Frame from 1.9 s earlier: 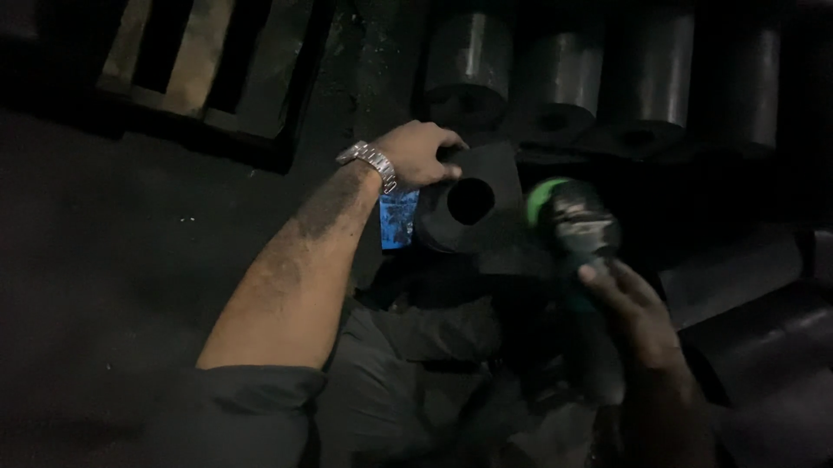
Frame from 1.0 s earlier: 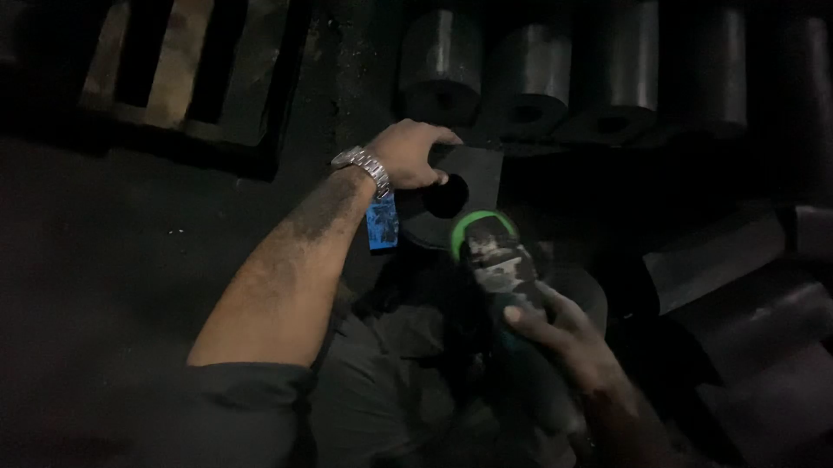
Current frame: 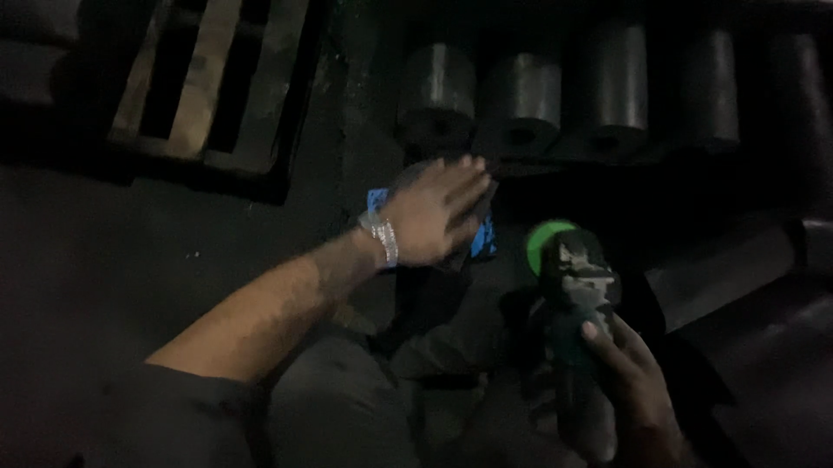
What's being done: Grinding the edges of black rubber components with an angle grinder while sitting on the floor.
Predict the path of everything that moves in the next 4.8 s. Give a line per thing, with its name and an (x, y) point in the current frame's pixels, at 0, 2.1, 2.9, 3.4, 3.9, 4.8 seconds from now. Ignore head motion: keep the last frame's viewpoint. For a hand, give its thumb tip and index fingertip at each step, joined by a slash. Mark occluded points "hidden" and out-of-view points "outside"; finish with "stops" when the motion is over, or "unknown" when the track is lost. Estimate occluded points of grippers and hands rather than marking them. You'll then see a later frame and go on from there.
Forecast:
angle grinder with green disc: (581, 325) hidden (367, 282) (371, 280) (422, 266) (452, 267)
black D-shaped rubber block with hole: (440, 221) (413, 244) (452, 238) stops
left hand: (472, 222)/(484, 173) (320, 233)/(327, 230) (381, 338)/(392, 356) (386, 336)/(387, 360) (430, 321)/(442, 333) (458, 332)/(466, 334)

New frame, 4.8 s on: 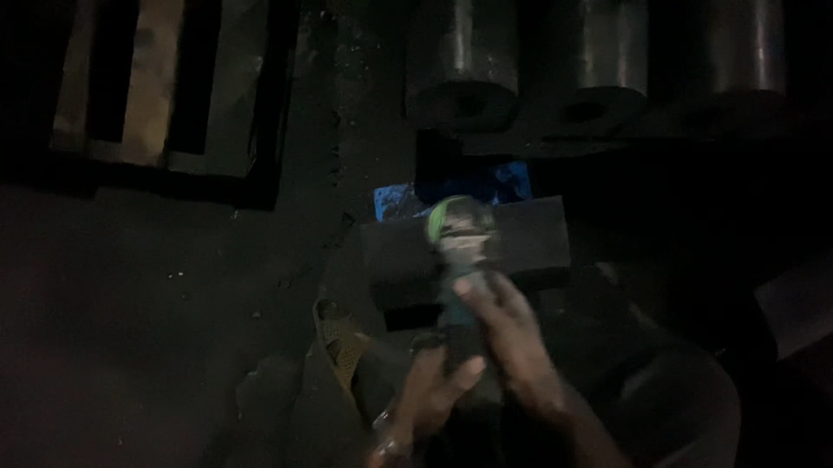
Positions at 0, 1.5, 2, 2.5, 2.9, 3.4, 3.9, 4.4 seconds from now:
angle grinder with green disc: (466, 289) (679, 328) (661, 340) (690, 338) (688, 336) (651, 303) (643, 295) (643, 297)
black D-shaped rubber block with hole: (466, 252) (427, 235) (422, 240) (417, 202) (455, 206) (506, 206) (472, 217) (464, 204)
left hand: (477, 368)/(485, 361) (527, 273)/(539, 254) (507, 259)/(506, 252) (491, 207)/(440, 171) (516, 186)/(434, 189) (534, 290)/(526, 188) (518, 254)/(478, 210) (525, 257)/(472, 196)
right hand: (459, 281)/(465, 275) (714, 372)/(707, 335) (706, 346)/(663, 322) (736, 339)/(666, 307) (734, 337)/(686, 306) (689, 313)/(658, 292) (678, 305)/(641, 278) (680, 299)/(644, 278)

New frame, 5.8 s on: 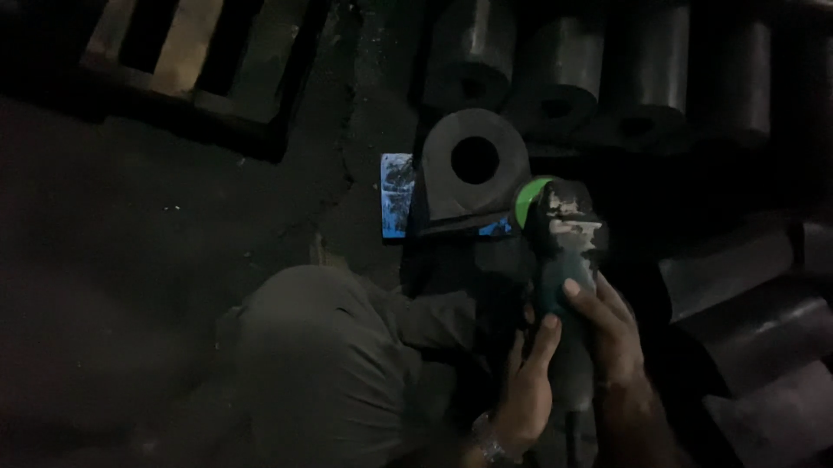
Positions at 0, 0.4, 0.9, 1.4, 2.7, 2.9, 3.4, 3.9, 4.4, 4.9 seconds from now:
angle grinder with green disc: (568, 279) (549, 277) (555, 281) (539, 276) (564, 277) (567, 271) (542, 272) (537, 277) (642, 298) (587, 318)
left hand: (542, 331)/(549, 319) (534, 346)/(536, 325) (530, 325)/(534, 330) (522, 330)/(531, 330) (541, 326)/(550, 325) (539, 333)/(557, 323) (529, 323)/(554, 310) (526, 329)/(540, 327) (578, 282)/(548, 248) (461, 223)/(472, 168)
right hand: (579, 289)/(569, 269) (552, 295)/(564, 271) (559, 296)/(558, 271) (544, 306)/(536, 277) (564, 293)/(568, 270) (571, 278)/(581, 256) (544, 281)/(567, 261) (542, 291)/(560, 266) (670, 326)/(648, 302) (609, 342)/(604, 309)

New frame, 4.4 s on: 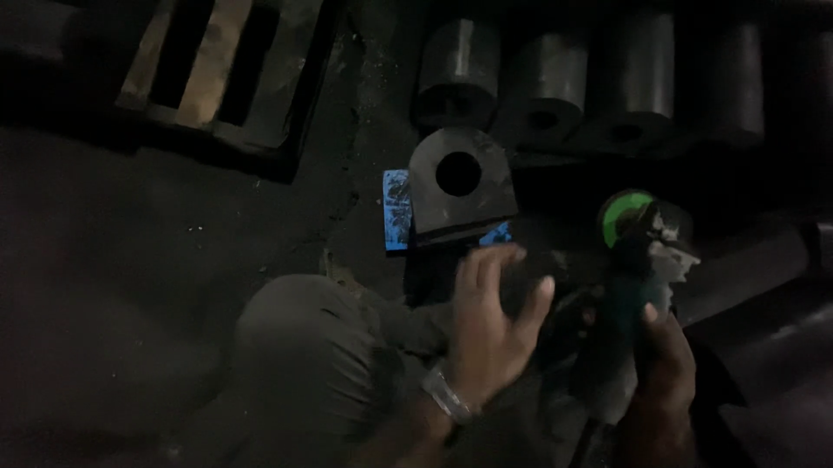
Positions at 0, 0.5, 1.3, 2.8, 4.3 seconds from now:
angle grinder with green disc: (630, 299) (580, 321) (564, 273) (545, 268) (561, 271)
left hand: (544, 281)/(520, 251) (448, 234)/(456, 182) (445, 158)/(440, 131) (435, 157)/(423, 155) (434, 162)/(435, 143)
right hand: (657, 324)/(637, 303) (603, 345)/(597, 313) (563, 272)/(567, 257) (538, 270)/(563, 252) (557, 281)/(557, 261)

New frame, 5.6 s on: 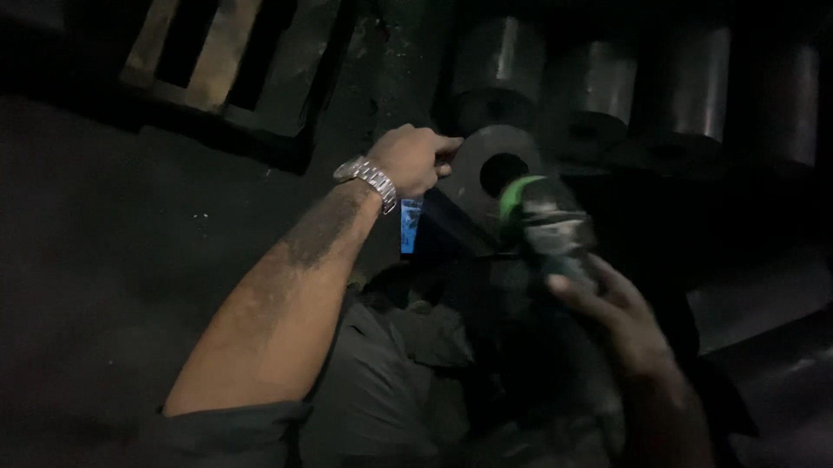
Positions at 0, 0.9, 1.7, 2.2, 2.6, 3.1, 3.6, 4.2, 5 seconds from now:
angle grinder with green disc: (565, 276) (550, 283) (521, 255) (539, 275) (643, 289) (618, 289) (588, 302) (601, 307) (543, 301)
black D-shaped rubber block with hole: (492, 192) (496, 197) (492, 194) (492, 194) (485, 196) (499, 218) (496, 217) (496, 214) (498, 206)
left hand: (441, 172)/(455, 146) (417, 162)/(446, 154) (398, 112)/(414, 99) (423, 110)/(434, 105) (482, 176)/(460, 147) (498, 193)/(518, 148) (475, 174)/(468, 162) (460, 165)/(457, 162) (450, 157)/(458, 153)
right hand: (550, 289)/(578, 265) (560, 291)/(563, 264) (519, 279)/(543, 249) (543, 270)/(581, 238) (672, 326)/(666, 296) (632, 337)/(626, 294) (604, 331)/(608, 295) (616, 360)/(603, 312) (555, 336)/(542, 302)

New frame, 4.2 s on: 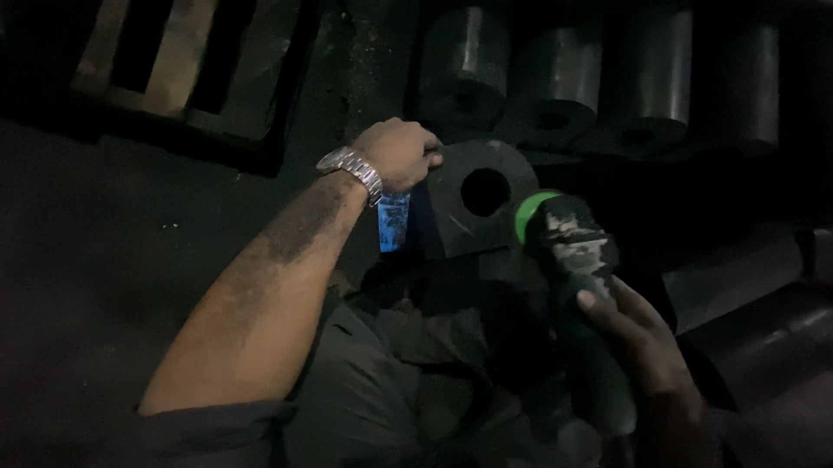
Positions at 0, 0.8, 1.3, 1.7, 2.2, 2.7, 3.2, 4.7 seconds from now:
angle grinder with green disc: (583, 294) (527, 291) (541, 291) (527, 280) (550, 284) (538, 280) (539, 263) (583, 276)
left hand: (438, 160)/(435, 157) (428, 153)/(436, 148) (422, 149)/(433, 142) (409, 148)/(430, 140) (412, 146)/(433, 137) (408, 146)/(433, 138) (407, 141)/(425, 128) (465, 146)/(439, 155)
right hand: (600, 345)/(586, 299) (540, 326)/(526, 292) (545, 319)/(540, 284) (540, 302)/(546, 276) (544, 287)/(565, 266) (533, 278)/(555, 264) (581, 299)/(580, 283) (581, 289)/(587, 266)

